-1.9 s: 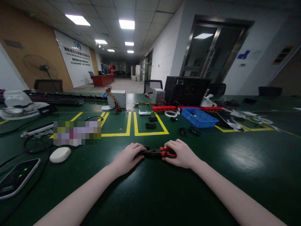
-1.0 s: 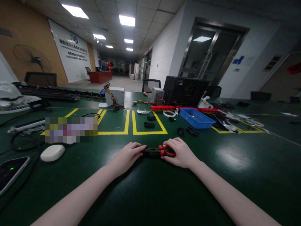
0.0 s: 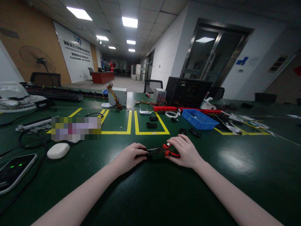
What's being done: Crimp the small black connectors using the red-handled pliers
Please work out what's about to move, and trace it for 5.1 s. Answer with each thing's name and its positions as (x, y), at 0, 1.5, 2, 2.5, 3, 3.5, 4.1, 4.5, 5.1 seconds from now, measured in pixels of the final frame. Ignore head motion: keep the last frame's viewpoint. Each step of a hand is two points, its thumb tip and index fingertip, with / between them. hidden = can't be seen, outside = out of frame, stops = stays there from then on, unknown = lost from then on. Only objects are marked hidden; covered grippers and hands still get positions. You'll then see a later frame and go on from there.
left hand: (144, 157)/(149, 155) (145, 155)/(150, 154) (143, 155)/(150, 154) (142, 155)/(149, 155) (139, 154)/(148, 156) (141, 156)/(149, 155) (143, 154)/(150, 153) (144, 154)/(149, 153) (145, 157)/(149, 155)

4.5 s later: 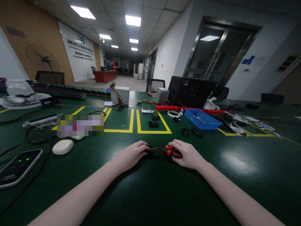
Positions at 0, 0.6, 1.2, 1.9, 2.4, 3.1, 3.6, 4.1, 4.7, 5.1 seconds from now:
small black connector: (149, 153) (150, 154) (149, 154) (149, 157) (147, 156) (145, 152) (145, 154) (145, 155) (145, 156) (143, 153)
left hand: (146, 152)/(151, 151) (147, 155)/(151, 153) (146, 154)/(150, 154) (148, 159)/(148, 158) (147, 160)/(147, 159) (146, 150)/(148, 151) (146, 148)/(147, 148) (146, 149)/(147, 149) (147, 150)/(147, 150) (143, 156)/(146, 147)
right hand: (173, 155)/(168, 146) (170, 154)/(167, 144) (171, 154)/(168, 143) (170, 152)/(168, 142) (170, 150)/(169, 140) (167, 154)/(166, 143) (167, 155)/(166, 144) (167, 156)/(165, 146) (167, 156)/(165, 148) (168, 157)/(166, 148)

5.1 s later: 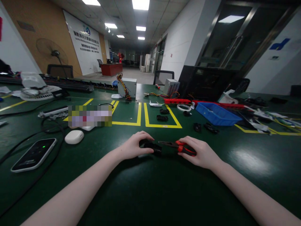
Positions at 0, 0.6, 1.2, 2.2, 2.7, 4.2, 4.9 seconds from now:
left hand: (153, 150)/(155, 141) (152, 152)/(154, 145) (153, 153)/(155, 149) stops

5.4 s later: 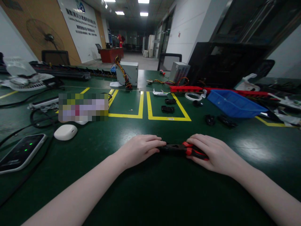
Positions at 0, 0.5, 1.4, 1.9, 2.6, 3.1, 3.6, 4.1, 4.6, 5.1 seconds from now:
red-handled needle-nose pliers: (186, 149) (184, 149) (185, 146) (185, 148) (184, 150) (184, 150) (184, 150) (185, 147) (193, 149) (195, 151)
small black connector: (162, 149) (163, 148) (160, 147) (160, 148) (160, 147) (158, 146) (158, 146) (159, 146) (164, 149) (173, 160)
left hand: (157, 149)/(166, 144) (158, 149)/(164, 145) (158, 149)/(162, 150) (159, 150)/(163, 149) (159, 150)/(162, 149) (159, 151)/(161, 147) (159, 150)/(160, 148) (159, 151)/(161, 149) (161, 150)/(167, 147) (169, 164)/(175, 161)
right hand: (190, 154)/(187, 144) (189, 154)/(185, 144) (189, 151)/(188, 139) (189, 153)/(186, 142) (189, 156)/(185, 142) (188, 157)/(183, 146) (189, 158)/(184, 144) (189, 153)/(186, 139) (197, 149)/(189, 141) (200, 148)/(190, 144)

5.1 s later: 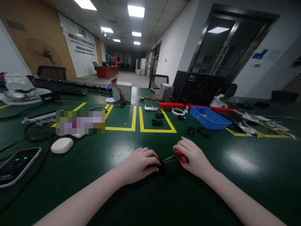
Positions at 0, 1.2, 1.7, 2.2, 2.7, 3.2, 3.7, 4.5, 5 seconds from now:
red-handled needle-nose pliers: (177, 157) (174, 160) stops
left hand: (156, 169)/(161, 166) (155, 165)/(164, 157) (154, 162)/(164, 152) (155, 162)/(163, 154) (155, 162)/(162, 155) (154, 164)/(162, 157) (155, 165)/(163, 156) (154, 162)/(161, 153) (154, 162)/(162, 154)
right hand: (181, 155)/(173, 151) (171, 161)/(175, 157) (169, 158)/(172, 156) (172, 151)/(173, 157) stops

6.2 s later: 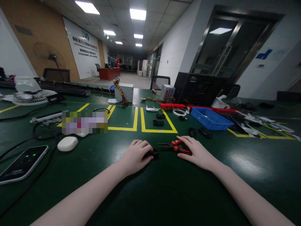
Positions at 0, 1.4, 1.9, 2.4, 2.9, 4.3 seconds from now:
red-handled needle-nose pliers: (174, 146) (171, 154) stops
right hand: (178, 153)/(176, 138) (175, 158)/(174, 146) (174, 159)/(175, 147) stops

